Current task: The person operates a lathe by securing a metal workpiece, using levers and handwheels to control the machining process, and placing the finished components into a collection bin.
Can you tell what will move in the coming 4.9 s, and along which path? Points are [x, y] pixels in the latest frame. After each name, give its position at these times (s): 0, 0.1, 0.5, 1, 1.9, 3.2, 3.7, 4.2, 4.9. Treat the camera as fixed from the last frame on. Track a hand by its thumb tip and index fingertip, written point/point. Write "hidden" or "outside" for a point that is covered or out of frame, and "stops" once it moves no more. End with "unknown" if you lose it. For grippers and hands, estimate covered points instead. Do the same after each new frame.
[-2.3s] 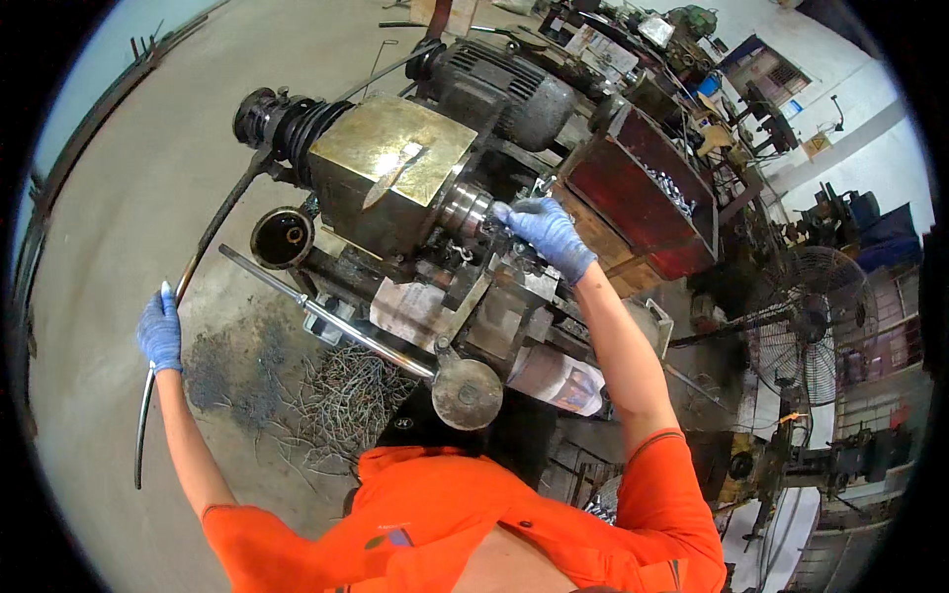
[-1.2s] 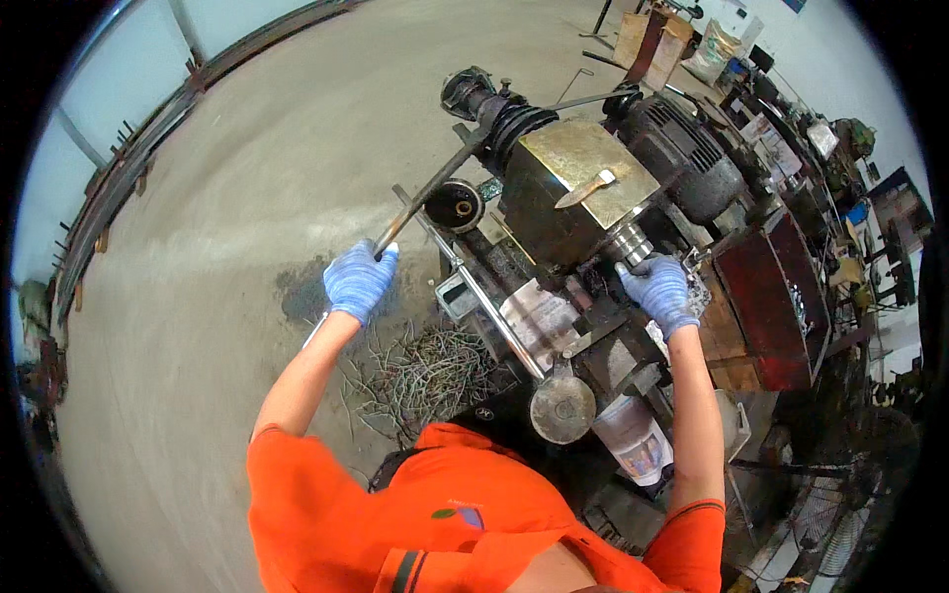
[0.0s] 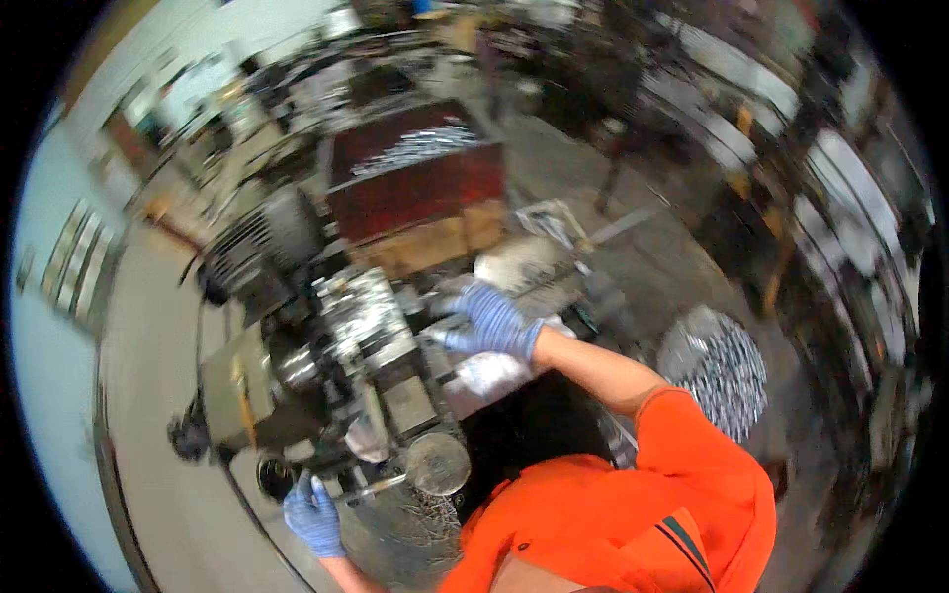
long curved clamping lever: [259, 523] [259, 523] [259, 523] [259, 523] [259, 523] [273, 550] [269, 575] [241, 576] [253, 574]
wooden-handled brush: [243, 397] [243, 397] [243, 397] [243, 397] [243, 397] [243, 397] [243, 397] [243, 397] [216, 430]
small metal workpiece: [433, 335] [480, 354] [654, 365] hidden hidden hidden hidden hidden hidden
small metal workpiece: hidden hidden hidden [699, 359] [605, 307] [297, 356] [307, 354] [325, 358] [325, 358]
left hand: [315, 483]/[307, 476] [332, 457]/[333, 454] [342, 451]/[346, 452] [350, 454]/[351, 459] [347, 455]/[341, 459] [313, 572]/[300, 574] outside [242, 538]/[227, 532] [224, 448]/[215, 442]
right hand: [438, 333]/[435, 308] [481, 354]/[483, 337] [652, 363]/[662, 365] [697, 349]/[714, 343] [601, 309]/[601, 311] [286, 361]/[318, 352] [298, 364]/[317, 353] [348, 346]/[353, 339] [546, 332]/[544, 330]

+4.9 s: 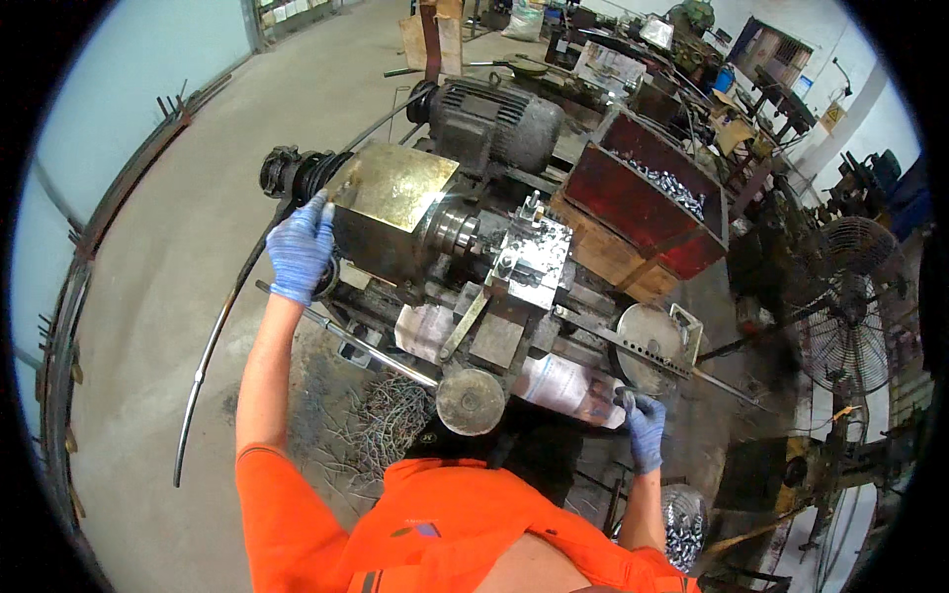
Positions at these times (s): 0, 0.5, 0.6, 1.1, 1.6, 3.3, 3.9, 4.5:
wooden-handled brush: [341, 188] [354, 220] [393, 232] [409, 211] [482, 257] [402, 199] stops
steel feed lever: [730, 390] [730, 390] [730, 390] [730, 390] [730, 390] [730, 390] [725, 389] [715, 422]
left hand: [329, 207]/[325, 195] [351, 242]/[352, 223] [382, 253]/[385, 231] [403, 228]/[404, 211] [464, 281]/[473, 264] [361, 352]/[356, 345] [294, 327]/[289, 321] [316, 284]/[304, 274]
right hand: [624, 397]/[621, 394] [613, 399]/[610, 398] [611, 401]/[609, 400] [611, 408]/[607, 406] [614, 412]/[611, 409] [619, 413]/[619, 415] [701, 397]/[720, 382] [703, 419]/[717, 418]

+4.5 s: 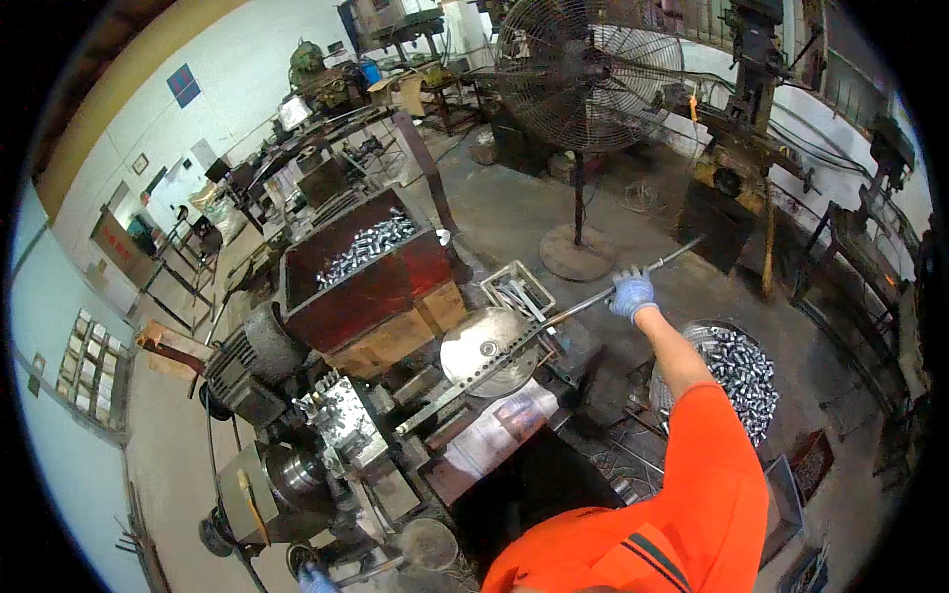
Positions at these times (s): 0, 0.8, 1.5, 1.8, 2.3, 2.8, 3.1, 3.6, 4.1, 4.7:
steel feed lever: [623, 286] [640, 347] [660, 334] [658, 334] [654, 327] [652, 329] [653, 328] [651, 332] stops
lathe tool slide: [346, 423] [344, 429] [361, 413] stops
right hand: [612, 299]/[621, 281] [714, 353]/[725, 349] [725, 354]/[738, 344] [722, 353]/[734, 344] [724, 354]/[735, 343] [725, 359]/[736, 346] [728, 358]/[737, 348] [728, 362]/[737, 352] [727, 364]/[739, 352] [723, 369]/[737, 355]

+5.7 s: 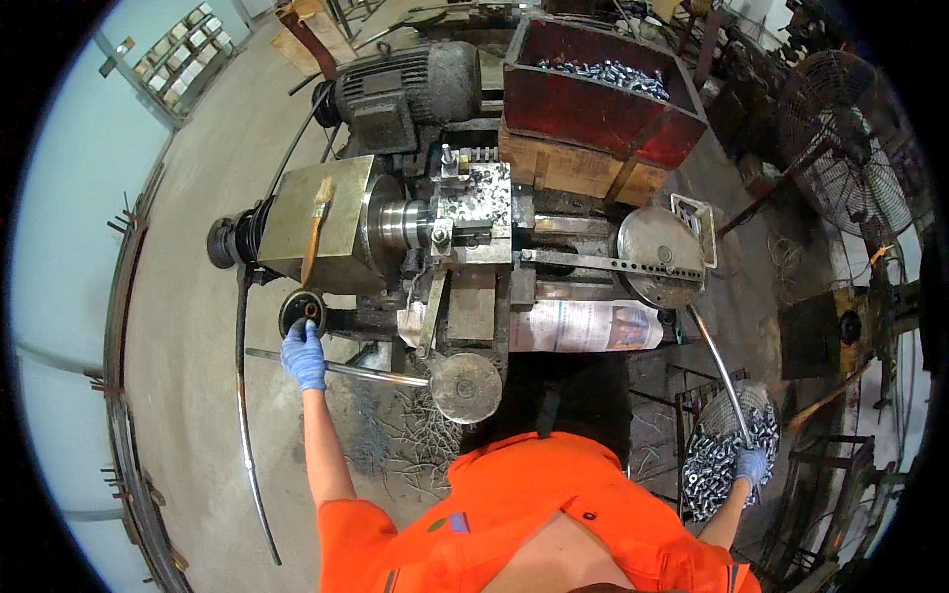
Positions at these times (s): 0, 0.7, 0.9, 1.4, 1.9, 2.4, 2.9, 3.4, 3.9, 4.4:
steel feed lever: [724, 375] [722, 375] [723, 376] [722, 376] [728, 363] [743, 261] [751, 272] stops
left hand: [309, 322]/[304, 321] [309, 322]/[303, 321] [308, 323]/[302, 322] [308, 323]/[301, 322] [310, 325]/[304, 323] [317, 322]/[311, 320] [337, 370]/[333, 372] [376, 363]/[373, 364] [352, 385]/[345, 382] [226, 399]/[225, 400]
right hand: [743, 452]/[755, 453] [741, 452]/[749, 456] [738, 454]/[748, 456] [737, 450]/[751, 453] [720, 363]/[739, 351] [740, 258]/[755, 250] [709, 331]/[726, 322] [690, 345]/[699, 343] [654, 252]/[660, 250] [449, 201]/[475, 201]

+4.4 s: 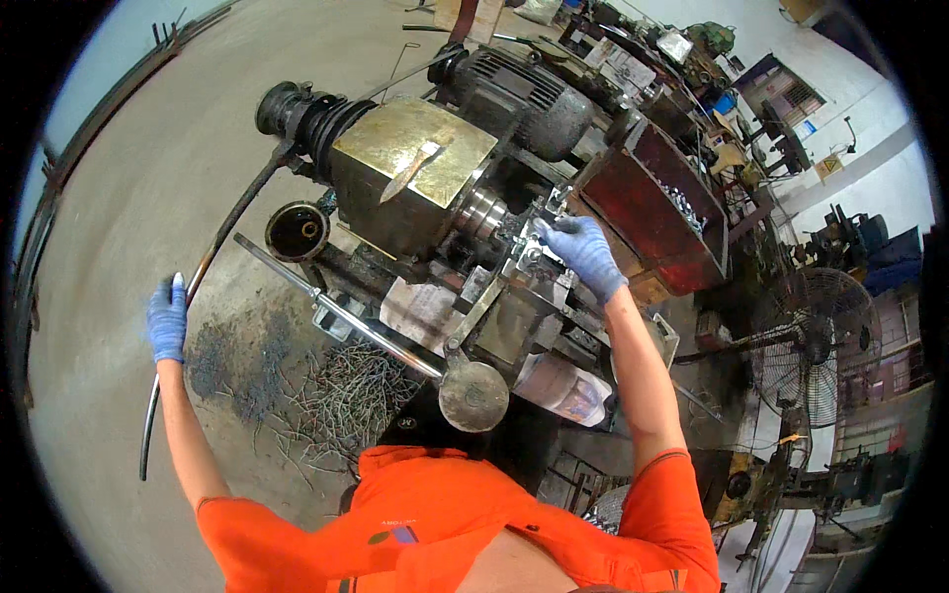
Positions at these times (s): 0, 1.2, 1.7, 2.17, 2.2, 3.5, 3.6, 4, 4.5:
long curved clamping lever: [194, 282] [245, 279] [244, 272] [243, 271] [243, 272] [257, 292] stops
wooden-handled brush: [415, 166] [415, 166] [415, 166] [415, 166] [415, 166] [496, 252] [485, 238] [418, 163] [432, 166]
small metal workpiece: [504, 227] [497, 225] [494, 222] [557, 222] [575, 219] [597, 387] [599, 389] [610, 405] [666, 464]
left hand: [177, 273]/[172, 273] [235, 291]/[228, 313] [247, 301]/[230, 311] [246, 292]/[227, 282] [248, 291]/[229, 279] [487, 259]/[481, 250] [478, 248]/[472, 237] [404, 182]/[397, 167] [351, 251]/[337, 234]
right hand: [537, 228]/[547, 240] [471, 236]/[494, 235] [472, 234]/[499, 233] [553, 228]/[566, 229] [572, 226]/[584, 226] [593, 396]/[599, 385] [596, 395]/[602, 387] [605, 407]/[612, 400] [667, 465]/[666, 470]

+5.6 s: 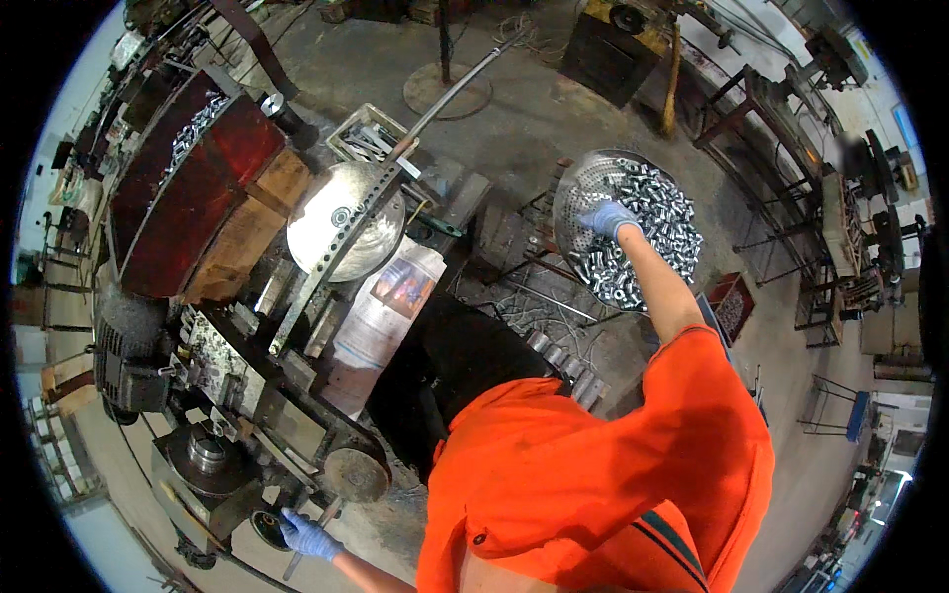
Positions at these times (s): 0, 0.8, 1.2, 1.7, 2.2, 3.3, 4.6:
long curved clamping lever: [255, 572] [255, 572] [255, 572] [255, 572] [255, 572] [255, 572] [334, 586]
small metal workpiece: hidden hidden [598, 228] [596, 199] [413, 229] [268, 453] [213, 428]
left hand: [281, 507]/[293, 512] [280, 506]/[295, 512] [280, 505]/[289, 507] [283, 505]/[295, 510] [261, 465]/[257, 453] [263, 450]/[280, 443] [359, 592]/outside
right hand: [578, 219]/[593, 213] [591, 235]/[602, 219] [592, 230]/[602, 218] [594, 198]/[594, 201] [430, 252]/[424, 242] [300, 485]/[281, 474] [234, 450]/[224, 416]

